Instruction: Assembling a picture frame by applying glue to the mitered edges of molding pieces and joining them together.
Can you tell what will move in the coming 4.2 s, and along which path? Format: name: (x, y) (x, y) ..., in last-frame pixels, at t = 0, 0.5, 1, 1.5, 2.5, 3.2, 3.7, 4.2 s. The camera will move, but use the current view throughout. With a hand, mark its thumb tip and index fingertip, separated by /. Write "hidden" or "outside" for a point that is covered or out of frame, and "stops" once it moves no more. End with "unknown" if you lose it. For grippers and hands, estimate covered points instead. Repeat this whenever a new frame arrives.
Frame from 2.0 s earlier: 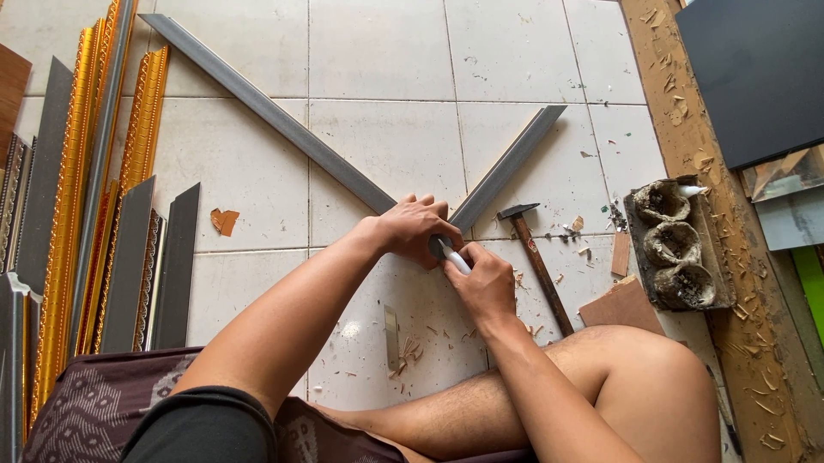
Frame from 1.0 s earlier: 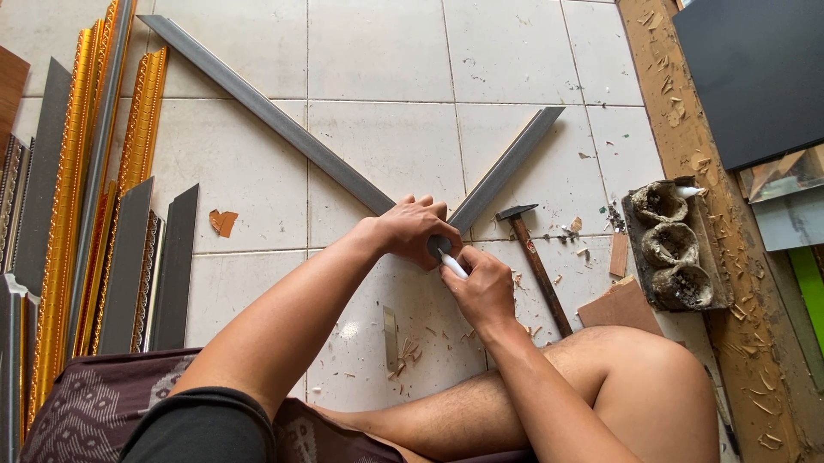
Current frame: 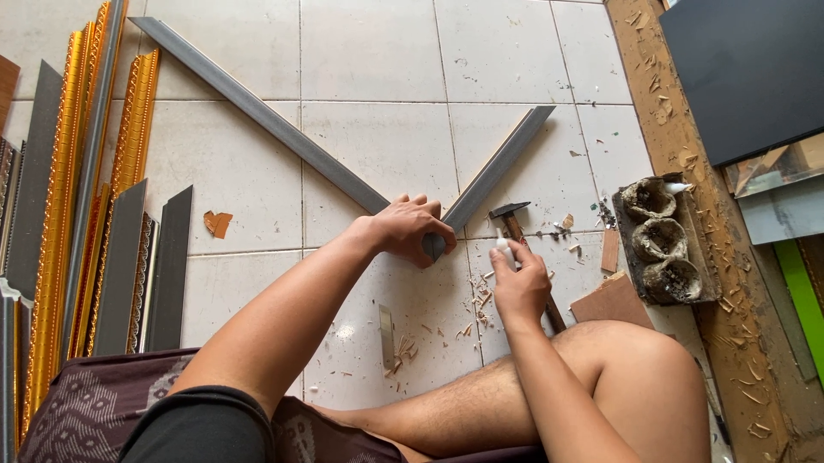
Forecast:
L-shaped gold frame half with gray back: (283, 131) (284, 131) (284, 132) (284, 133) (333, 129) (182, 139) (268, 221) (276, 231)
left hand: (427, 266)/(449, 251) (427, 266)/(449, 251) (426, 265)/(448, 251) (427, 265)/(453, 249) (509, 195)/(506, 137) (365, 264)/(324, 182) (350, 248)/(336, 219) (345, 235)/(331, 233)
right hand: (494, 256)/(503, 247) (515, 259)/(539, 237) (452, 279)/(433, 250) (450, 265)/(455, 268) (510, 243)/(483, 243) (447, 246)/(418, 229) (439, 242)/(427, 228) (424, 245)/(419, 232)

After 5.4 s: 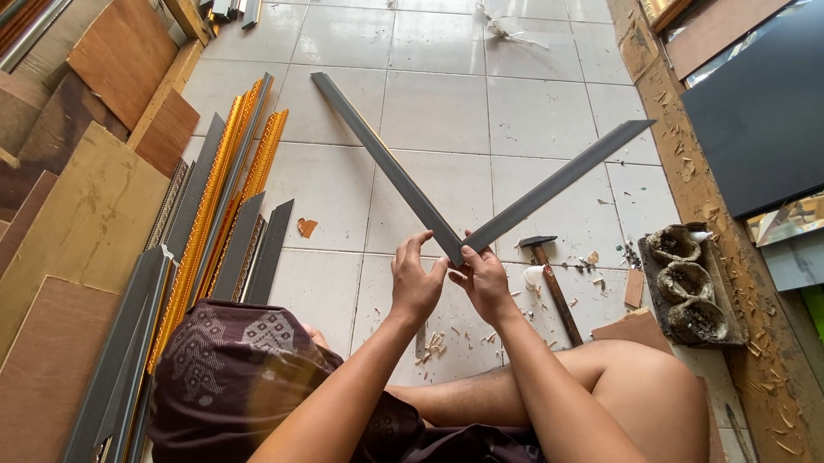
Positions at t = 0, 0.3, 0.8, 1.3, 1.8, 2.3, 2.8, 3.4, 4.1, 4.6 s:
L-shaped gold frame half with gray back: (390, 166) (374, 163) (373, 162) stops
long gold molding strip with gray back: (206, 219) (206, 219) (206, 219) (206, 219) (206, 219) (233, 184) (373, 183) (364, 178) (355, 194) (355, 194)
short gold molding strip with gray back: hidden hidden hidden hidden hidden hidden hidden hidden (137, 312) (435, 182)
left hand: (444, 263)/(431, 232) (442, 272)/(431, 252) (423, 248)/(418, 239) (221, 305)/(213, 296) (208, 301)/(187, 275) (241, 199)/(241, 195) (402, 231)/(383, 208) (340, 220)/(334, 207) (133, 328)/(140, 309) (373, 202)/(382, 168)
right hand: (464, 250)/(463, 233) (463, 240)/(458, 234) (460, 243)/(480, 246) (262, 247)/(277, 234) (226, 254)/(243, 247) (231, 216)/(244, 221) (422, 249)/(422, 258) (403, 252)/(412, 225) (178, 276)/(176, 233) (435, 231)/(439, 238)

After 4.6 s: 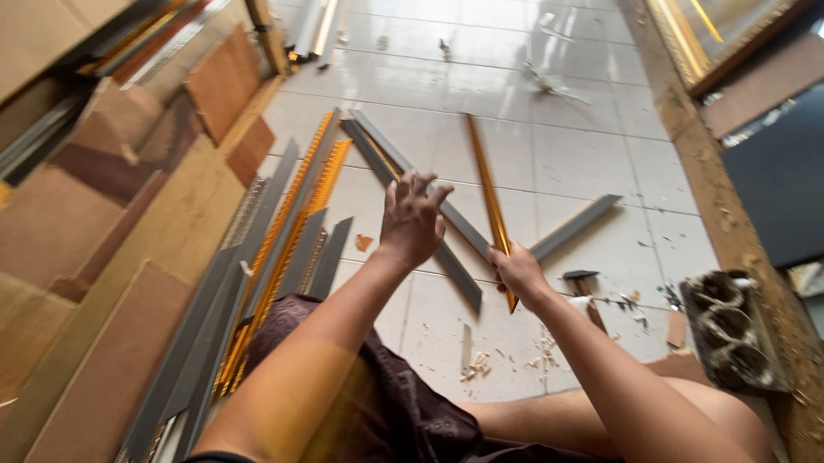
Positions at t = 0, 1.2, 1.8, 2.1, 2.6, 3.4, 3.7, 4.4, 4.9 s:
short gold molding strip with gray back: (492, 208) (553, 254) (560, 252) (570, 257) stops
left hand: (438, 220)/(450, 190) (490, 319)/(498, 284) (495, 318)/(499, 286) (505, 321)/(501, 287) (508, 323)/(498, 282) stops
right hand: (489, 252)/(491, 260) (522, 272)/(535, 280) (526, 295)/(520, 280) (529, 299)/(528, 280) (528, 297)/(519, 281) (526, 296)/(514, 283) (527, 300)/(516, 285) (522, 298)/(514, 287) (521, 295)/(514, 284)

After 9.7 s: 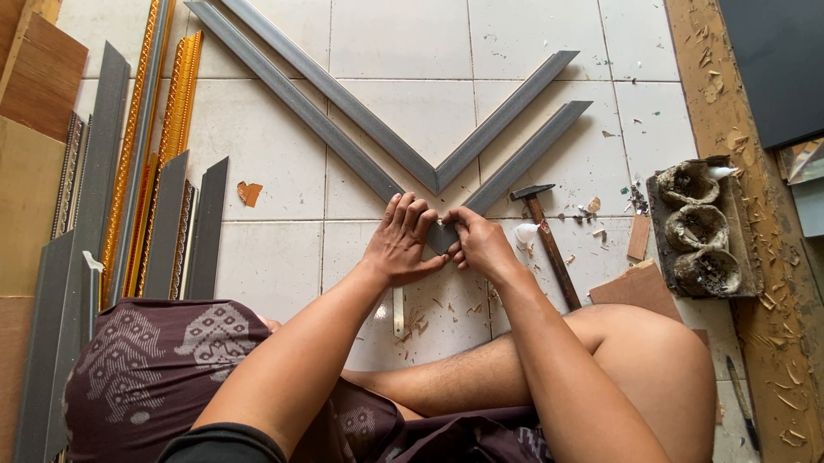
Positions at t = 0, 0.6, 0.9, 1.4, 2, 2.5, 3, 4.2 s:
right hand: (457, 225)/(442, 222) (456, 227)/(441, 223) (456, 227)/(441, 224) (455, 226)/(442, 222) (453, 227)/(442, 222) (451, 228)/(443, 219) (438, 238)/(441, 222) (452, 230)/(440, 224)

